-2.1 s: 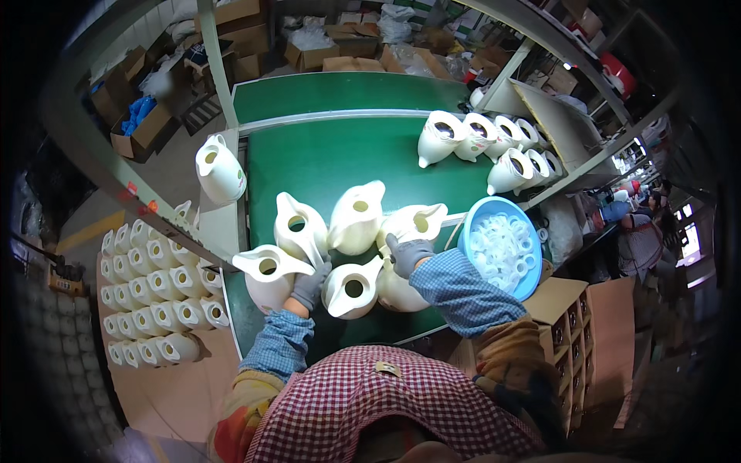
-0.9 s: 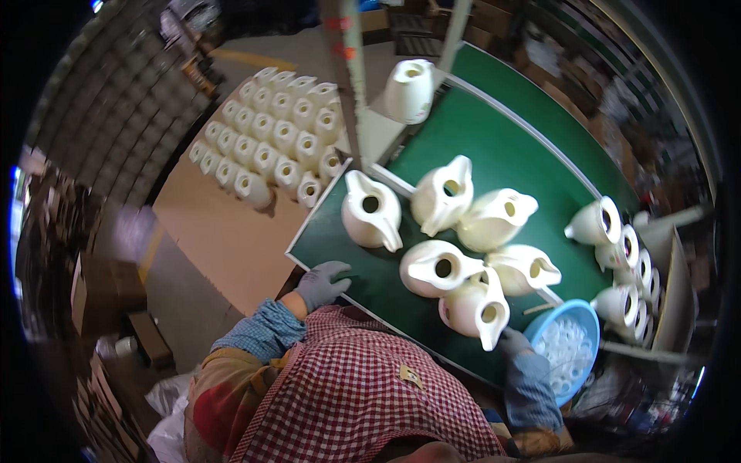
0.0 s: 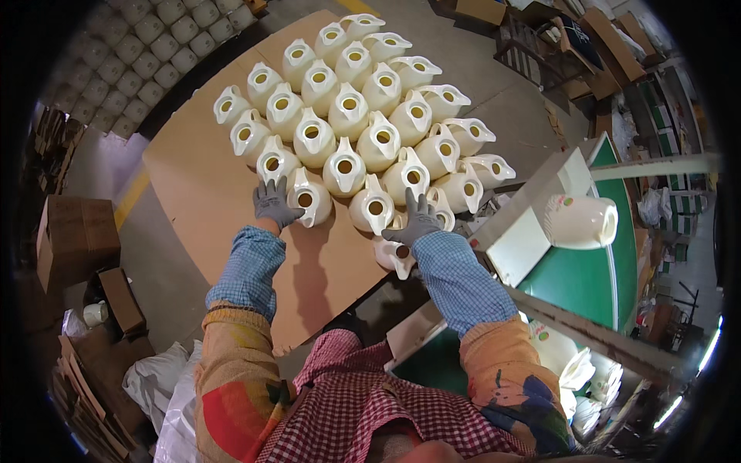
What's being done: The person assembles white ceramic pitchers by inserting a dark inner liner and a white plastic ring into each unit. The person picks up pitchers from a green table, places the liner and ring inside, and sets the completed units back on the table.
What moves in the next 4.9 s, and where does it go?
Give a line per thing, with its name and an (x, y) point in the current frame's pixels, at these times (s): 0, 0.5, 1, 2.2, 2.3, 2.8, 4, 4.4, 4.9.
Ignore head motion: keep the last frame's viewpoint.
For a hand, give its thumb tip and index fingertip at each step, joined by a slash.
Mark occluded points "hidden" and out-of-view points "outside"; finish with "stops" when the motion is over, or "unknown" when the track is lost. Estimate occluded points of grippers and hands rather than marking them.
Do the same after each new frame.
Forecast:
white pitcher: (276, 161) (279, 161) (219, 262) (686, 298) (653, 270) (597, 261) hidden hidden (591, 265)
white pitcher: (308, 197) (306, 202) (264, 297) (639, 347) (609, 307) (557, 309) hidden (560, 302) (560, 302)
white pitcher: (372, 207) (371, 205) (319, 285) (633, 353) (612, 326) (572, 325) hidden hidden hidden
white pitcher: (408, 177) (407, 173) (347, 204) (666, 335) (647, 302) (603, 287) hidden hidden (604, 300)
white pitcher: (313, 138) (313, 138) (313, 138) hidden hidden hidden (315, 128) (316, 155) (238, 232)
white pitcher: (344, 169) (344, 169) (344, 169) hidden hidden hidden (348, 166) (337, 199) (280, 275)
white pitcher: (438, 210) (438, 210) (438, 210) hidden hidden hidden (431, 211) (428, 218) (402, 212)
white pitcher: (394, 252) (394, 252) (394, 252) hidden hidden hidden (396, 246) (396, 251) (372, 255)
left hand: (301, 215)/(283, 178) (300, 206)/(295, 175) (242, 300)/(225, 276) (645, 329)/(654, 332) (624, 295)/(626, 295) (579, 291)/(590, 279) (339, 172)/(326, 133) (315, 200)/(313, 182) (253, 275)/(243, 255)
right hand: (385, 237)/(410, 190) (384, 207)/(394, 187) (355, 280)/(340, 247) (637, 353)/(649, 352) (625, 324)/(628, 319) (589, 318)/(599, 290) (398, 254)/(424, 219) (397, 257)/(408, 233) (386, 254)/(390, 239)

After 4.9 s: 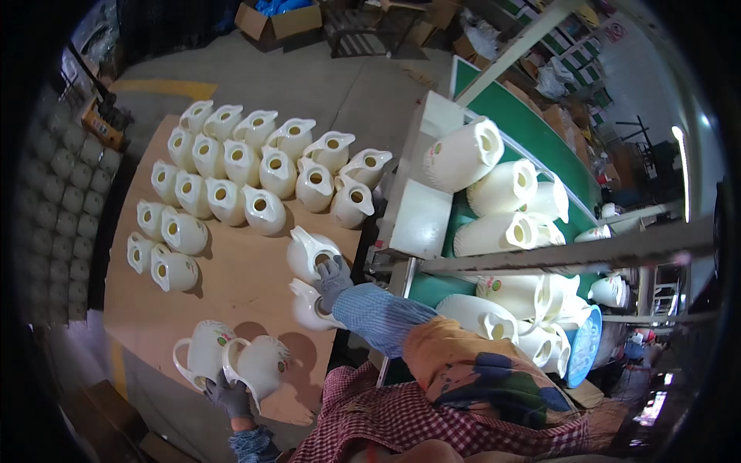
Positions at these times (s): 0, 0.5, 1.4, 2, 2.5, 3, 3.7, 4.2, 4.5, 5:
white pitcher: (205, 353) (254, 199) (454, 135) (448, 148) (460, 151) stops
white pitcher: (258, 366) (316, 327) (469, 209) (464, 220) stops
white pitcher: (314, 256) (386, 422) (643, 241) (561, 218) stops
white pitcher: (313, 306) outside (612, 274) (546, 255) (560, 264) stops
dark shiny glass liner: hidden hidden hidden hidden hidden (587, 413) (588, 414) (581, 409) (577, 411) (609, 388)
left hand: (239, 378)/(221, 367) (270, 278)/(265, 248) (446, 178)/(443, 159) (438, 174)/(442, 152) (380, 176)/(377, 166) (540, 384)/(545, 373) (538, 422)/(536, 420) (554, 422)/(553, 418) (561, 417)/(564, 413) (613, 386)/(604, 376)
right hand: (323, 298)/(319, 283) (464, 449)/(455, 462) (625, 284)/(633, 267) (559, 251)/(556, 232) (594, 372)/(597, 363) (530, 440)/(527, 433) (588, 414)/(591, 408) (583, 408)/(587, 404) (578, 412)/(584, 407) (611, 406)/(623, 390)

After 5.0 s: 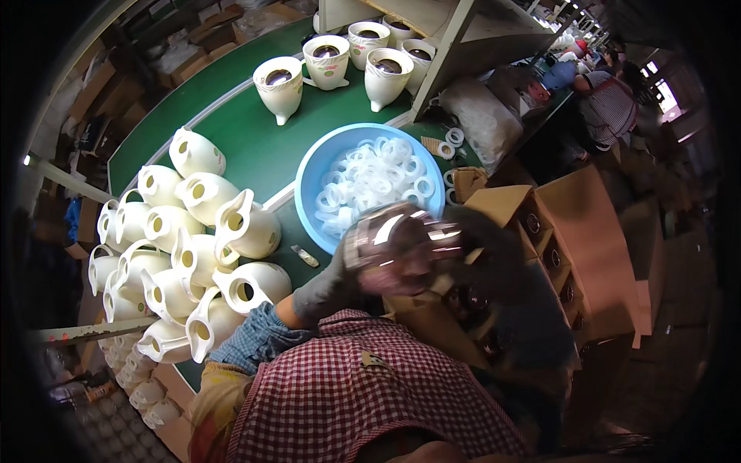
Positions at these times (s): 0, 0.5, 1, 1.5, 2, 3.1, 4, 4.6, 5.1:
white pitcher: (248, 228) (248, 228) (248, 228) (248, 228) (248, 228) (318, 189) (270, 271) (269, 264) (270, 259)
dark shiny glass liner: (397, 248) (259, 268) (256, 264) (257, 279) (256, 281) (220, 275) (289, 256) (286, 250) (289, 244)
white plastic ring: hidden hidden (285, 244) (285, 257) (256, 252) (235, 241) hidden hidden hidden
left hand: (347, 270)/(377, 232) (211, 282)/(260, 242) (217, 279)/(262, 239) (206, 292)/(265, 249) (213, 288)/(261, 257) (181, 294)/(218, 258) unknown
right hand: (440, 279)/(443, 219) (371, 194)/(383, 184) (291, 219)/(286, 222) (283, 242)/(276, 236) (267, 290)/(236, 239) (389, 162)/(378, 131) (314, 300)/(299, 245) (320, 300)/(308, 244) (319, 295)/(308, 222)

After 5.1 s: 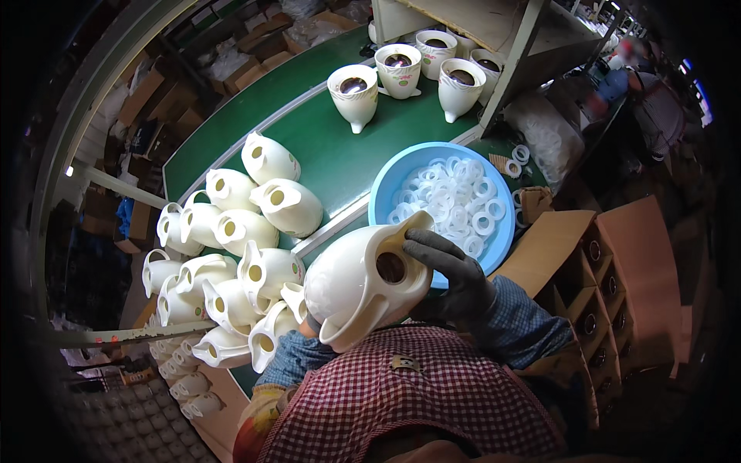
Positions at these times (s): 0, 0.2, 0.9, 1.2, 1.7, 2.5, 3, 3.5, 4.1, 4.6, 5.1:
white pitcher: (367, 281) (368, 277) (381, 93) (413, 106) (425, 100) stops
dark shiny glass liner: (389, 269) (389, 265) (362, 80) (414, 100) (425, 93) stops
dark shiny glass liner: (594, 251) (594, 251) (594, 251) (594, 251) (594, 251) (567, 225) (318, 278) (337, 277) (339, 286) (330, 280) (330, 272)
white plastic ring: hidden hidden hidden hidden hidden hidden hidden (392, 213) (369, 255) (361, 249) (364, 242)
right hand: (409, 317)/(409, 248) (407, 313)/(410, 242) (398, 287)/(388, 249) (394, 292)/(382, 260) (486, 255)/(486, 235) (594, 253)/(602, 218) (409, 211)/(424, 205) (397, 214)/(404, 212) (384, 290)/(374, 257) (374, 278)/(359, 251) (363, 296)/(353, 221)

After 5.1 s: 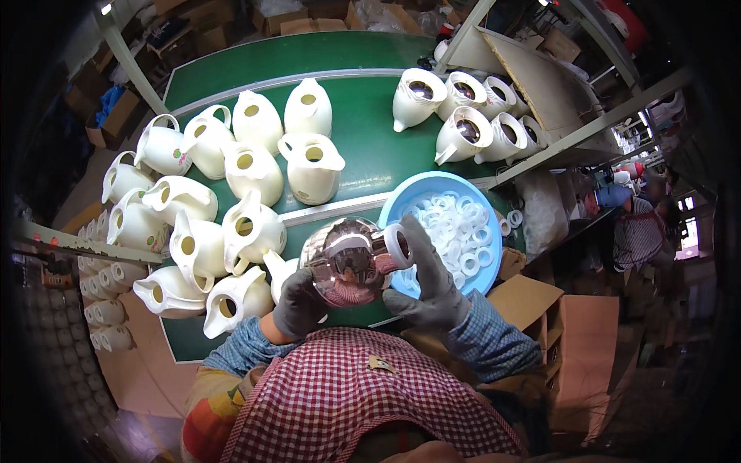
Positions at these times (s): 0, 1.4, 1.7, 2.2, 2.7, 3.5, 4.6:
white pitcher: (311, 167) (439, 148) (413, 219) (371, 275) (373, 277) (369, 182) (378, 97)
dark shiny glass liner: (348, 262) (288, 232) (307, 249) (397, 276) (393, 273) hidden (380, 88)
white plastic ring: (398, 245) (322, 201) hidden hidden hidden hidden hidden
left hand: (313, 274)/(343, 249) (245, 243)/(279, 216) (308, 265)/(324, 232) (373, 290)/(375, 254) (368, 299)/(376, 252) (315, 201)/(321, 176) (370, 134)/(389, 123)
right hand: (386, 299)/(405, 224) (496, 182)/(489, 171) (494, 252)/(491, 236) (419, 312)/(434, 262) (419, 319)/(438, 265) (442, 261)/(464, 222) (527, 280)/(530, 267)

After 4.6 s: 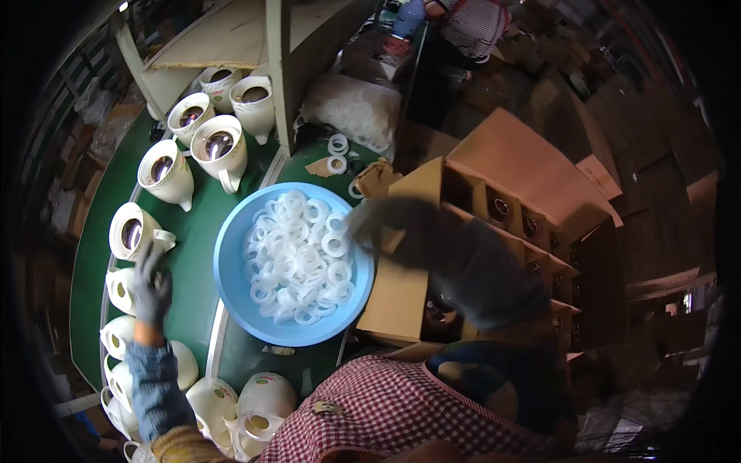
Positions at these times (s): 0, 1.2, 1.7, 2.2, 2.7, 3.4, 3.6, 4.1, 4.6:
dark shiny glass liner: hidden (303, 404) (253, 409) (256, 403) (261, 410) (273, 413) (275, 411) (272, 397) (200, 443)
white plastic ring: hidden hidden hidden (241, 313) (248, 387) (257, 395) (258, 402) (246, 375) (168, 422)
left hand: (160, 278)/(156, 254) (287, 422)/(295, 371) (234, 439)/(239, 402) (241, 435)/(245, 389) (241, 437)/(247, 383) (246, 441)/(257, 384) (245, 433)/(260, 385) (244, 421)/(255, 383) outside/(187, 444)
right hand: (361, 251)/(352, 231) (338, 403)/(295, 381) (264, 278)/(260, 261) (238, 307)/(235, 297) (274, 383)/(250, 387) (281, 399)/(263, 396) (290, 411)/(266, 409) (305, 419)/(243, 394) (295, 436)/(240, 422)

